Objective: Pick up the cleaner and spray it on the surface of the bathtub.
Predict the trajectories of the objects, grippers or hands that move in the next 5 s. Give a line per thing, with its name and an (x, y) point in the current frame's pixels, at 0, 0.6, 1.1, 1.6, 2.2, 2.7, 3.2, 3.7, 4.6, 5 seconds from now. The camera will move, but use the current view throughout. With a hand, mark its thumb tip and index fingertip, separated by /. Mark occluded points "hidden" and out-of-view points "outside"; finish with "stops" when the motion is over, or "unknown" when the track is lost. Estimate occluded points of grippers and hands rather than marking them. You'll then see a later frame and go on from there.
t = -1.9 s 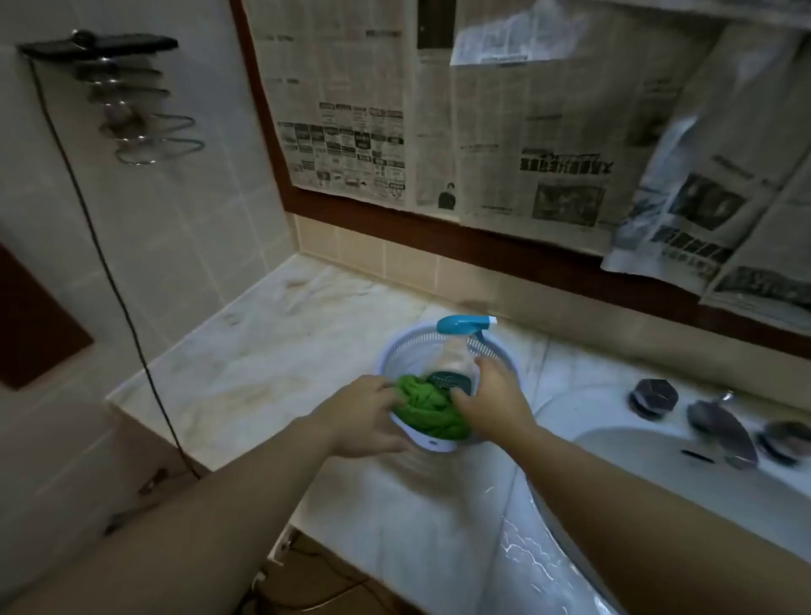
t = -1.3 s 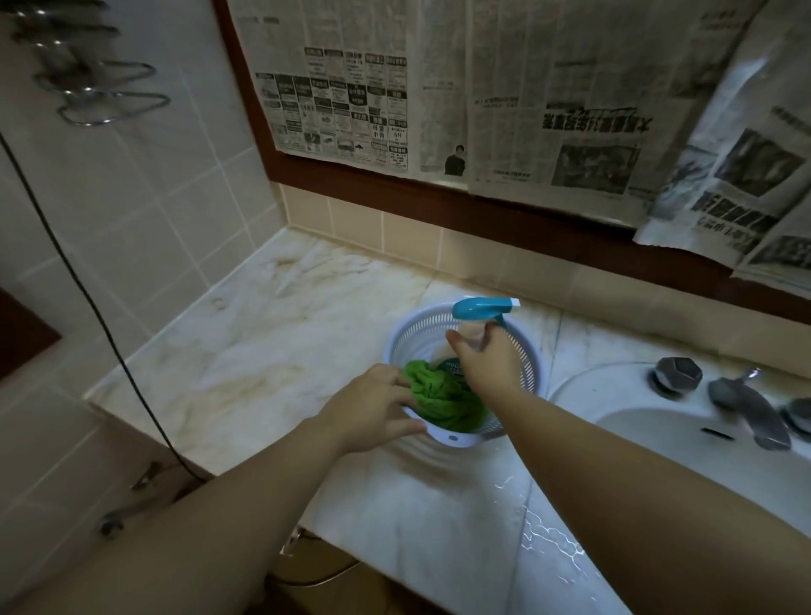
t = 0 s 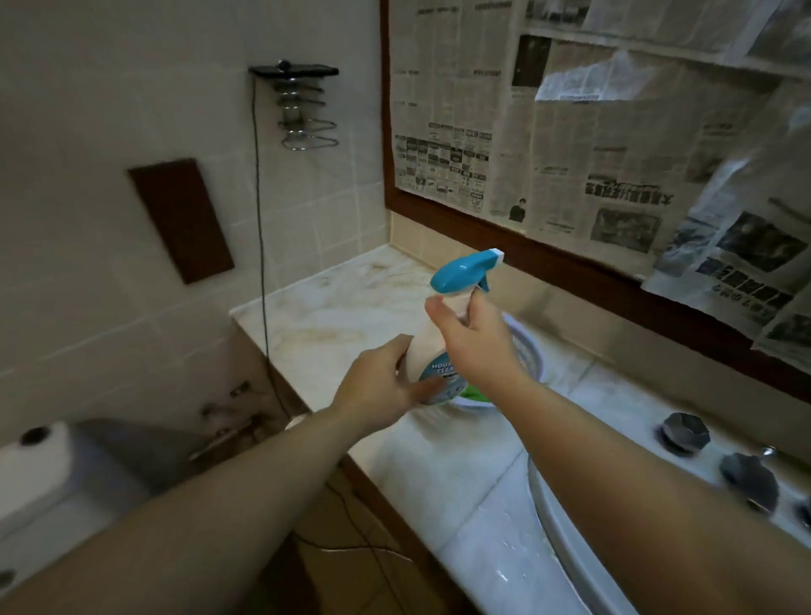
white spray bottle with blue nozzle: (444, 337) (107, 538) hidden hidden outside outside hidden hidden hidden hidden
left hand: (445, 377)/(426, 351) (162, 595)/(111, 548) unknown
right hand: (429, 299)/(434, 299) (53, 483)/(122, 434) unknown

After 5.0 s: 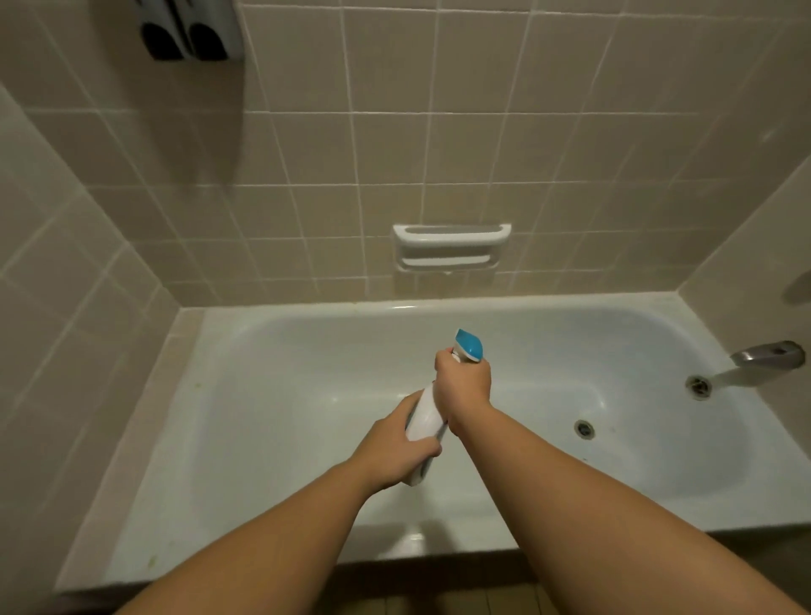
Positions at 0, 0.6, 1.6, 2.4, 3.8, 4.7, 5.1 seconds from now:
white spray bottle with blue nozzle: (431, 410) (272, 423) (115, 535) outside outside outside outside
left hand: (440, 443)/(431, 391) (278, 453)/(270, 407) (124, 561)/(110, 513) outside outside outside outside
right hand: (441, 363)/(445, 364) (279, 379)/(284, 380) (115, 482)/(122, 481) outside outside (654, 614)/outside (759, 610)/outside

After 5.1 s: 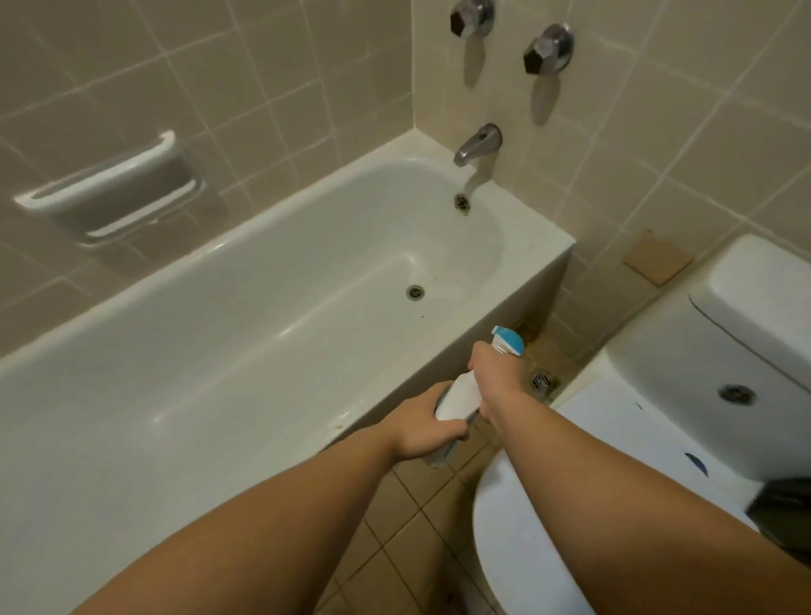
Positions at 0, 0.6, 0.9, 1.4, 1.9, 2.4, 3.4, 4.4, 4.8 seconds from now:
white spray bottle with blue nozzle: (463, 394) (441, 335) (396, 305) (330, 298) (246, 343) (155, 411) (164, 519) (292, 481) (355, 414)
left hand: (475, 431)/(464, 387) (437, 359)/(442, 325) (393, 327)/(398, 297) (330, 318)/(334, 293) (260, 357)/(251, 342) (176, 416)/(162, 409) (180, 528)/(167, 515) (290, 511)/(297, 489) (355, 439)/(359, 416)
right hand: (472, 356)/(486, 358) (457, 299)/(471, 308) (410, 274)/(420, 276) (336, 266)/(339, 266) (235, 311)/(237, 312) (132, 383)/(135, 381) (138, 496)/(143, 489) (296, 444)/(307, 438) (359, 381)/(368, 377)

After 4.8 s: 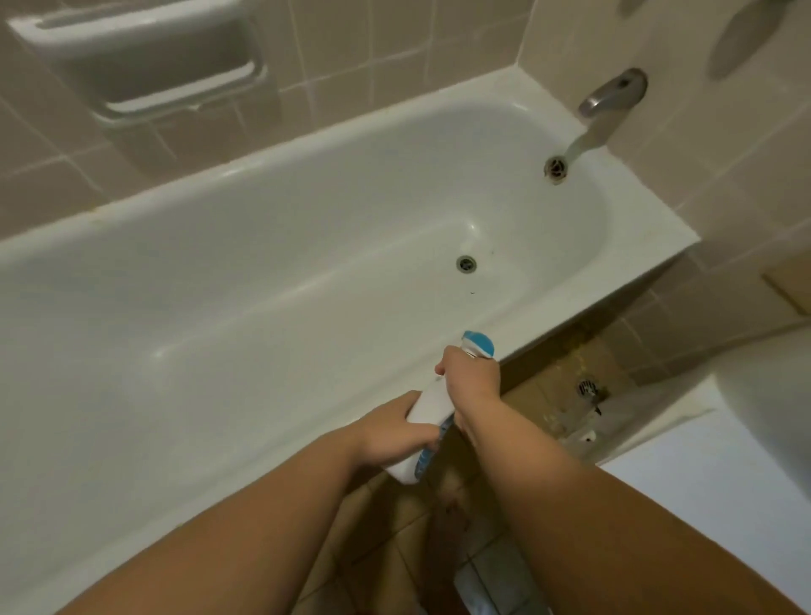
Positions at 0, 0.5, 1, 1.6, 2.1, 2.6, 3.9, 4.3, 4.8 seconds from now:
white spray bottle with blue nozzle: (435, 406) (555, 363) (635, 400) (547, 470) (459, 553) outside outside outside outside
left hand: (441, 443)/(439, 409) (568, 397)/(559, 366) (644, 431)/(648, 401) (553, 518)/(553, 471) (463, 614)/(467, 547) outside/(396, 613) outside outside outside
right hand: (444, 364)/(451, 360) (569, 322)/(570, 331) (661, 366)/(661, 373) (560, 428)/(568, 431) (466, 504)/(477, 498) (384, 570)/(399, 554) outside outside outside

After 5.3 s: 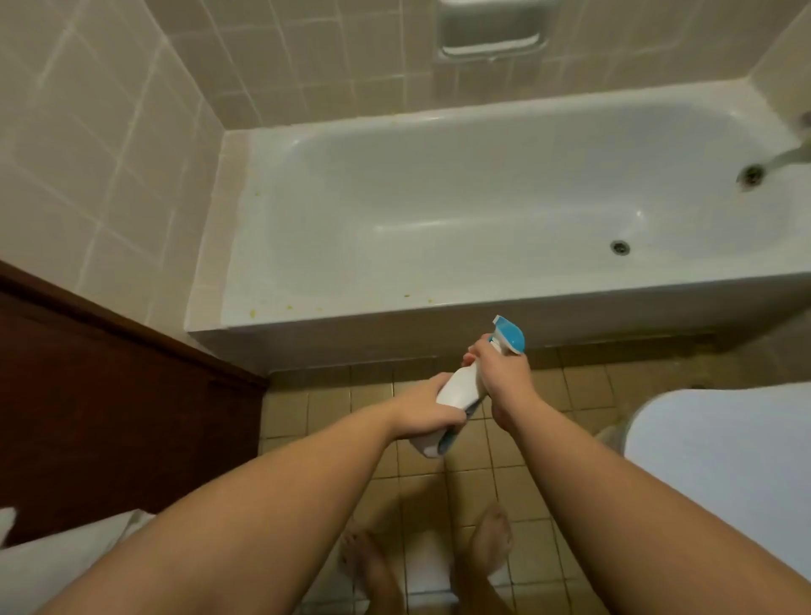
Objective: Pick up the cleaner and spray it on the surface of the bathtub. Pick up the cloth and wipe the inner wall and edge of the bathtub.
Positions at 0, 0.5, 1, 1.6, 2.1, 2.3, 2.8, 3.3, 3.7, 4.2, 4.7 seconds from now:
white spray bottle with blue nozzle: (463, 388) (621, 340) (800, 269) outside hidden hidden hidden hidden hidden hidden hidden
left hand: (470, 424)/(466, 386) (642, 387)/(634, 340) (806, 327)/(808, 279) outside unknown
right hand: (470, 351)/(483, 348) (680, 277)/(667, 285) outside outside unknown

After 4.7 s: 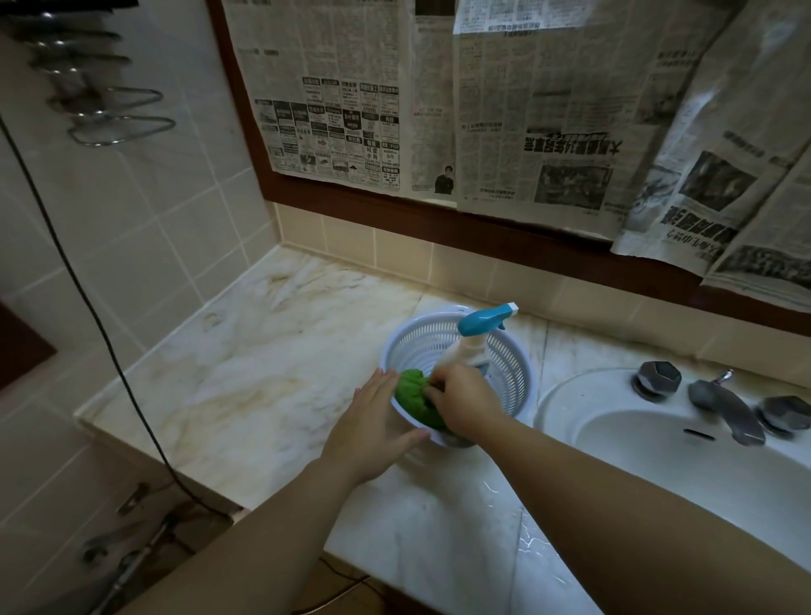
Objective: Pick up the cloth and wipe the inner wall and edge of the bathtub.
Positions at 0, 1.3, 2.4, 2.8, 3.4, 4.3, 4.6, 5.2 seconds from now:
green cloth: (417, 397) (416, 474) outside outside outside (469, 539) (460, 524) (445, 530)
left hand: (429, 427)/(398, 367) (347, 442)/(332, 401) outside outside outside (333, 464)/(334, 466) (331, 469)/(328, 446) (338, 530)/(306, 507)
right hand: (426, 386)/(431, 397) (443, 402)/(446, 402) outside outside (564, 499)/(572, 506) (600, 476)/(606, 475) (582, 471)/(586, 458) (471, 460)/(487, 442)

